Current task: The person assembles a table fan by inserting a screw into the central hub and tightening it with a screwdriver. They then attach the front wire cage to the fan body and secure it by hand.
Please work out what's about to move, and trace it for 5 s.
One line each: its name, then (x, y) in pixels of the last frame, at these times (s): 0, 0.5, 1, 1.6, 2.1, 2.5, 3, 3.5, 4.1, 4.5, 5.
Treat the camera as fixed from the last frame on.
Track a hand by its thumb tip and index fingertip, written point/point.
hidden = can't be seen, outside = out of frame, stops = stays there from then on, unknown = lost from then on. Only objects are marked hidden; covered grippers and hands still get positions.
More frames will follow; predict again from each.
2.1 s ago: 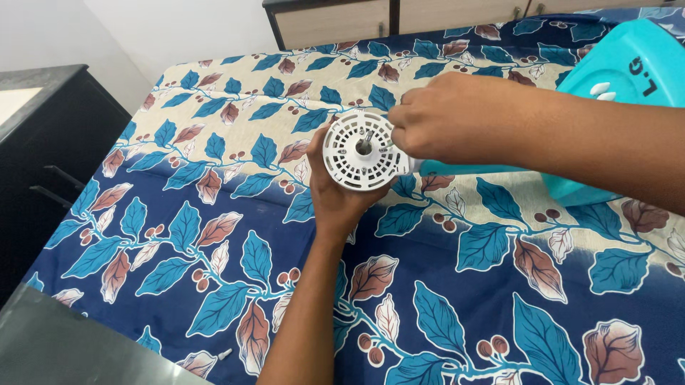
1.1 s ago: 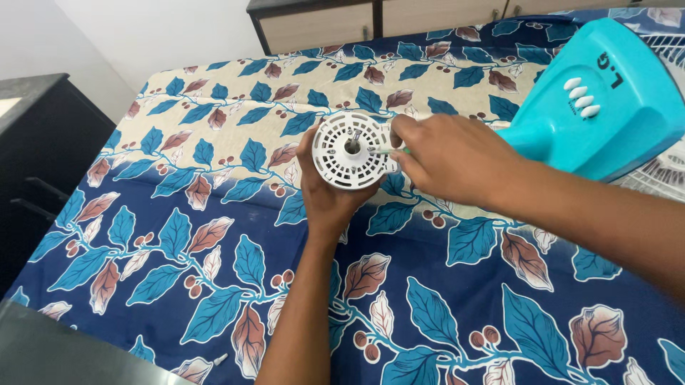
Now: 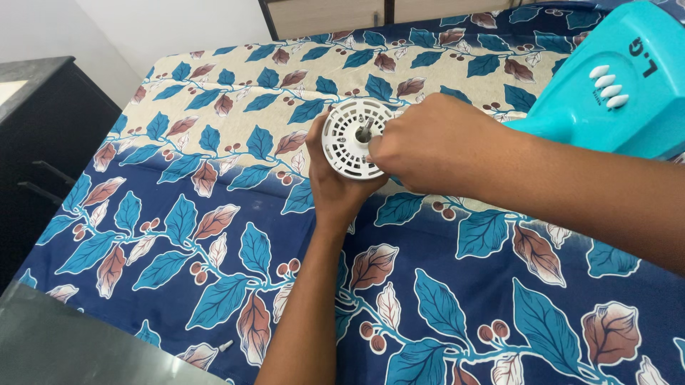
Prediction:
teal table fan body with white motor: (524, 128) (539, 112) (538, 113) (535, 118) (536, 118) (534, 119) (517, 138) (545, 108) (457, 155) (470, 151) (470, 151)
green screwdriver: hidden hidden hidden hidden hidden hidden (397, 155) (422, 102) (388, 109) (383, 105) (381, 105)
right hand: (407, 161)/(405, 153) (404, 158)/(394, 146) (396, 159)/(370, 142) (403, 162)/(386, 145) (404, 159)/(376, 144) (404, 157)/(404, 151) (398, 170)/(409, 155) (416, 115)/(406, 96) (409, 113)/(402, 99) (410, 106)/(393, 94) (416, 103)/(383, 92)

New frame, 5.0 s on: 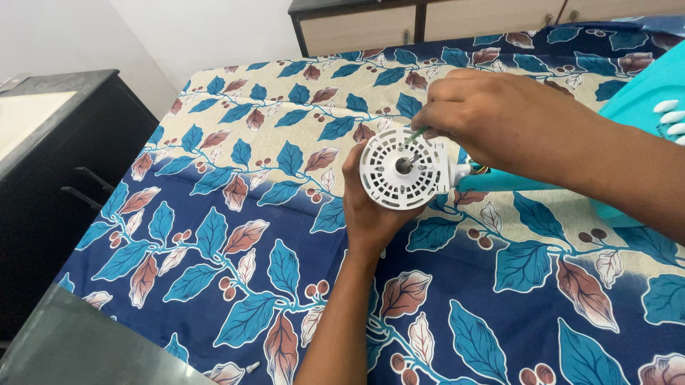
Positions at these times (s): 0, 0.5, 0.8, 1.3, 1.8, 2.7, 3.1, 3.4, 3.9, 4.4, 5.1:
teal table fan body with white motor: (508, 182) (515, 180) (526, 171) (528, 171) (531, 172) (529, 173) (523, 174) (517, 183) (528, 172) (590, 129) (586, 132)
green screwdriver: (417, 133) (411, 131) (407, 130) (411, 128) (415, 127) hidden hidden (407, 137) (427, 126) (398, 150) (396, 155)
right hand: (454, 132)/(420, 120) (409, 135)/(437, 116) (426, 124)/(411, 105) (410, 131)/(424, 96) (444, 108)/(428, 87) (434, 125)/(414, 112) (414, 131)/(427, 112) (417, 119)/(439, 112) (447, 111)/(467, 131) (416, 147)/(418, 135) (402, 143)/(423, 138)

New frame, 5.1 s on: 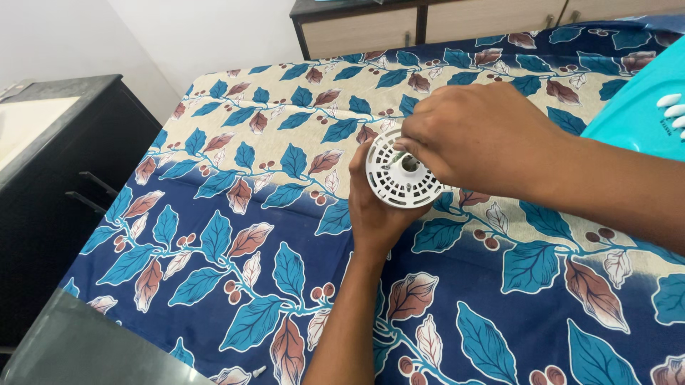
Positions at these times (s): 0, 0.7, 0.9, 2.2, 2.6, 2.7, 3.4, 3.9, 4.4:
teal table fan body with white motor: (592, 130) (593, 130) (509, 179) (544, 164) (542, 169) (543, 169) (537, 169) (566, 174) (594, 187)
green screwdriver: (400, 156) (391, 158) (464, 94) (680, 304) stops
left hand: (441, 196)/(371, 143) (438, 197)/(371, 143) (439, 198)/(372, 142) (435, 196)/(365, 139) (435, 197)/(365, 141) (435, 198)/(366, 140) (434, 197)/(366, 140) (451, 208)/(383, 171) outside
right hand: (406, 144)/(427, 138) (393, 138)/(421, 133) (471, 90)/(465, 101) outside outside outside outside outside outside

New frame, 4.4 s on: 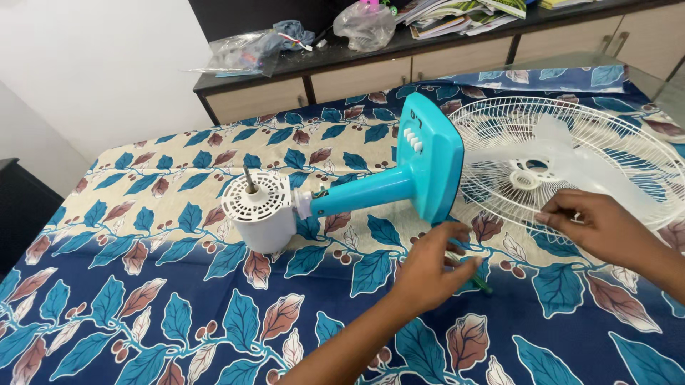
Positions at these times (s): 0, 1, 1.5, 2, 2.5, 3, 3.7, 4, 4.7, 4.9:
white wire cage with perforated hub: (535, 167) (561, 192) (587, 279) (421, 217) (246, 158) (260, 180) (253, 195) (253, 197) stops
white wire cage with open centre ring: (557, 163) (630, 122) (670, 117) (611, 159) (592, 183) (595, 184) (573, 176) stops
translucent fan blade: (559, 156) (642, 119) (683, 115) (619, 158) (612, 173) (615, 172) (601, 170) (599, 152) (595, 158) (593, 162)
white plastic lock nut: (524, 180) (614, 145) (651, 136) hidden hidden hidden hidden (604, 184) hidden hidden
left hand: (478, 262)/(464, 231) (525, 248)/(475, 224) (444, 314)/(434, 264) (221, 291)/(232, 220) (85, 183)/(114, 148) (117, 190)/(146, 166) (119, 201)/(151, 192) (122, 201)/(147, 198) (116, 200)/(148, 201) (115, 200)/(148, 203)
right hand: (533, 221)/(544, 222) (644, 207)/(649, 183) (665, 175)/(662, 150) (608, 236)/(617, 222) (580, 268)/(597, 260) (581, 273)/(601, 262) (614, 218)/(650, 169) (628, 191)/(660, 146) (602, 193)/(611, 187) (597, 193)/(614, 192)

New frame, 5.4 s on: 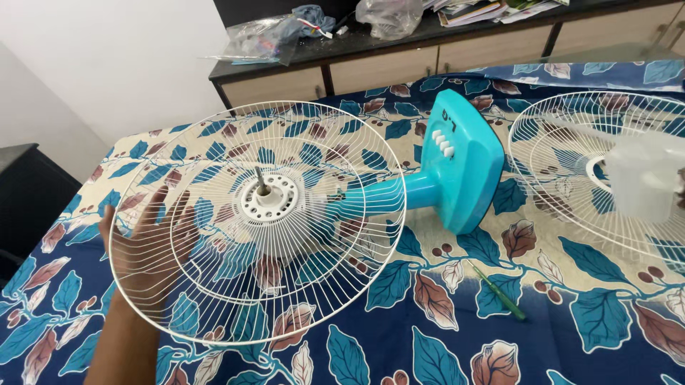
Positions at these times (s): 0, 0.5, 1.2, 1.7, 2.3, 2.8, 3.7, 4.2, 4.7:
teal table fan body with white motor: (380, 198) (380, 198) (380, 198) (380, 198) (354, 210) (363, 203) (368, 198) (365, 199) (370, 206)
translucent fan blade: (626, 173) (611, 174) hidden hidden hidden hidden hidden hidden hidden
white plastic lock nut: hidden hidden (274, 179) (269, 192) (268, 192) (268, 193) (271, 188) (272, 192) (276, 191)
left hand: (106, 207)/(168, 189) (129, 241)/(160, 197) (118, 247)/(167, 197) (117, 248)/(166, 194) (266, 262)/(250, 228) (270, 266)/(251, 232) (271, 270)/(249, 238) stops

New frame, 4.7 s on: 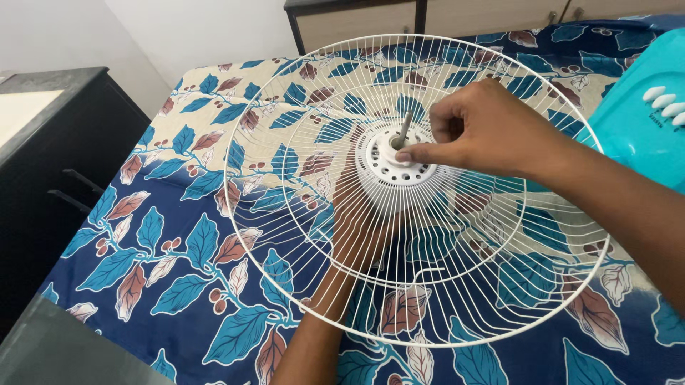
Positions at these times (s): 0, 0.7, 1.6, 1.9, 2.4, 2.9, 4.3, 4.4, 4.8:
teal table fan body with white motor: (524, 182) (533, 186) (621, 182) stops
left hand: (385, 240)/(354, 198) (388, 241)/(357, 198) (315, 205)/(293, 170) (174, 165)/(152, 137) (370, 160)/(371, 138) (380, 152)/(375, 133) (370, 146)/(374, 130) (367, 139)/(371, 129) (375, 154)/(378, 129)
right hand: (418, 163)/(458, 153) (420, 186)/(414, 129) (411, 194)/(403, 142) (409, 192)/(416, 142) (411, 180)/(416, 141) (414, 174)/(411, 132) (413, 173)/(415, 137) (411, 174)/(420, 142) (411, 171)/(414, 131)

